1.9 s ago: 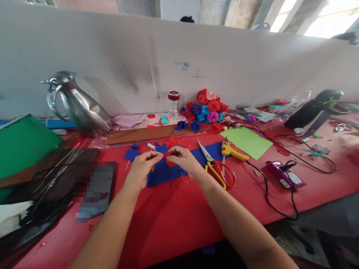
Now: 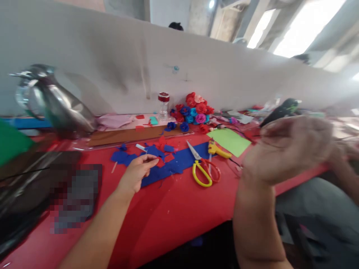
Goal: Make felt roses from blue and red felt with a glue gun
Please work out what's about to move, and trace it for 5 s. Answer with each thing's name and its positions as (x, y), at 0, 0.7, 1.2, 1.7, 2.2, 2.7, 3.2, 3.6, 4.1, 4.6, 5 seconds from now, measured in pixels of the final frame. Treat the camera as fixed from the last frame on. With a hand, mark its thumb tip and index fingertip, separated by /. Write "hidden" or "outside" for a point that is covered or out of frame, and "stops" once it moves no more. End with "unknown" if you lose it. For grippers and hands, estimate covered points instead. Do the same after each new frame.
yellow hot glue gun: (218, 151) (222, 141) (229, 138) (240, 130) (222, 173) (201, 191) (199, 191) (199, 191) (203, 190) (223, 172) (234, 162)
small red felt petal: (160, 162) (163, 181) (162, 181) (161, 174) (172, 186) (174, 188) (173, 190) (173, 190) (174, 189) (167, 176) (165, 173)
wooden toothpick: hidden (157, 164) (161, 165) (158, 159) (167, 169) (169, 169) (170, 169) (170, 170) (169, 169) (160, 161) (157, 160)
left hand: (161, 161)/(156, 160) (170, 176)/(167, 177) (169, 178)/(169, 178) (164, 171)/(163, 173) (174, 185)/(174, 186) (174, 185)/(174, 187) (173, 185)/(174, 188) (173, 185)/(174, 188) (173, 185)/(174, 188) (169, 174)/(169, 176) (168, 171)/(167, 174)
right hand: (284, 126)/(273, 134) (230, 142)/(227, 134) (226, 147)/(225, 142) (231, 135)/(233, 131) (217, 183)/(214, 184) (197, 204)/(204, 218) (195, 204)/(203, 219) (195, 205)/(204, 218) (199, 204)/(207, 214) unknown

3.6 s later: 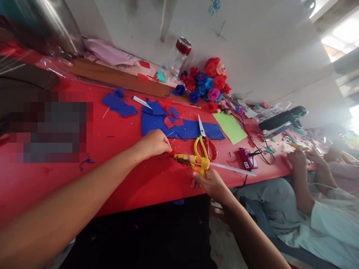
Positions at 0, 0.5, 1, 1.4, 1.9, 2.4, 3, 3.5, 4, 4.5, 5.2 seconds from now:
yellow hot glue gun: (195, 162) (199, 162) (218, 152) (229, 147) (232, 149) stops
small red felt petal: (169, 155) (170, 154) (166, 140) (166, 137) (167, 132) (162, 129) (171, 118) stops
wooden toothpick: (170, 134) (170, 134) (162, 122) (160, 119) (155, 113) (163, 117) (170, 121) (170, 114) stops
left hand: (170, 151)/(170, 153) (169, 150)/(170, 153) (169, 138)/(168, 141) (169, 135)/(167, 137) (168, 129)/(166, 131) (165, 127)/(162, 130) (156, 104)/(159, 111) (168, 118)/(167, 111) (169, 117)/(164, 117) stops

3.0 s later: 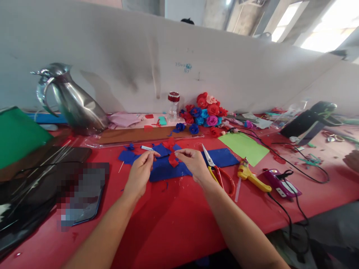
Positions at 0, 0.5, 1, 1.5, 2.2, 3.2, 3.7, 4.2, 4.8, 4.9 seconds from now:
wooden toothpick: (173, 162) (170, 158) (167, 158) stops
left hand: (156, 154)/(161, 157) (168, 163)/(168, 155) (168, 163)/(166, 161) (169, 163)/(167, 163) (168, 163)/(166, 164) (169, 164)/(168, 161) (169, 164)/(167, 164) (169, 164)/(168, 163) (169, 165)/(167, 165) (169, 165)/(167, 162)

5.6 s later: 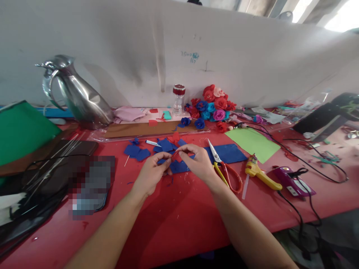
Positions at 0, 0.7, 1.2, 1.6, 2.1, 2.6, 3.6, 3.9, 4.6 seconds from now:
right hand: (181, 153)/(176, 153) (180, 154)/(176, 155) (180, 153)/(176, 157) (179, 153)/(176, 156) (178, 153)/(176, 154) (178, 156)/(178, 159) stops

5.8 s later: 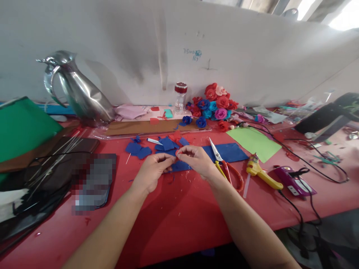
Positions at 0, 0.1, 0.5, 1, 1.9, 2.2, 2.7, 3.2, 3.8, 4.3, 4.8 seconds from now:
small red felt petal: (177, 153) (177, 153) (177, 153) (178, 154) (177, 153) (177, 153) (176, 154) (166, 148) (166, 148) (167, 152) (167, 153)
left hand: (178, 159)/(176, 161) (178, 159)/(176, 161) (178, 159)/(176, 160) (179, 162)/(175, 160) (177, 162)/(175, 160) (176, 162)/(175, 160) (179, 164)/(176, 162) (173, 155)/(168, 153) (171, 152)/(168, 151) (171, 154)/(165, 155) (171, 153)/(168, 155)
right hand: (177, 156)/(177, 158) (177, 156)/(177, 158) (178, 156)/(177, 158) (177, 156)/(176, 158) (177, 156)/(176, 157) (177, 156)/(176, 157) (177, 156)/(176, 156) (169, 162)/(168, 163) (170, 163)/(168, 165) (170, 165)/(165, 166) (171, 165)/(167, 166)

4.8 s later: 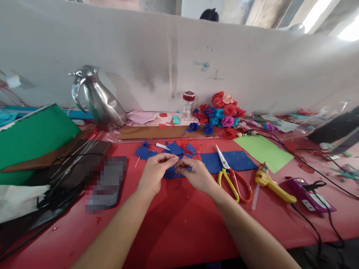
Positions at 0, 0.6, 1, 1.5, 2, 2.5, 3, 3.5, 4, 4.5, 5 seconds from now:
small red felt petal: (176, 158) (175, 154) (174, 155) (176, 156) (179, 153) (185, 154) (186, 154) (185, 154) (184, 153) (186, 155) (187, 157)
wooden toothpick: (178, 165) (178, 164) (179, 164) (179, 165) (180, 163) (183, 163) (184, 164) (183, 173) (182, 173) (182, 164) (184, 164)
left hand: (180, 158)/(176, 160) (178, 155)/(176, 158) (180, 159)/(176, 159) (180, 160)/(175, 160) (182, 160)/(180, 159) (188, 161)/(186, 163) (187, 161)/(185, 162) (188, 162)/(184, 162) (187, 160)/(185, 162) (188, 162)/(188, 163) (188, 163)/(190, 165)
right hand: (179, 170)/(175, 171) (178, 169)/(176, 170) (178, 171)/(175, 171) (177, 170)/(175, 171) (177, 167)/(177, 167) (182, 158)/(182, 159) (186, 158)/(184, 162) (185, 156)/(184, 158) (184, 156)/(182, 158) (185, 157)/(182, 158) (189, 151)/(186, 160)

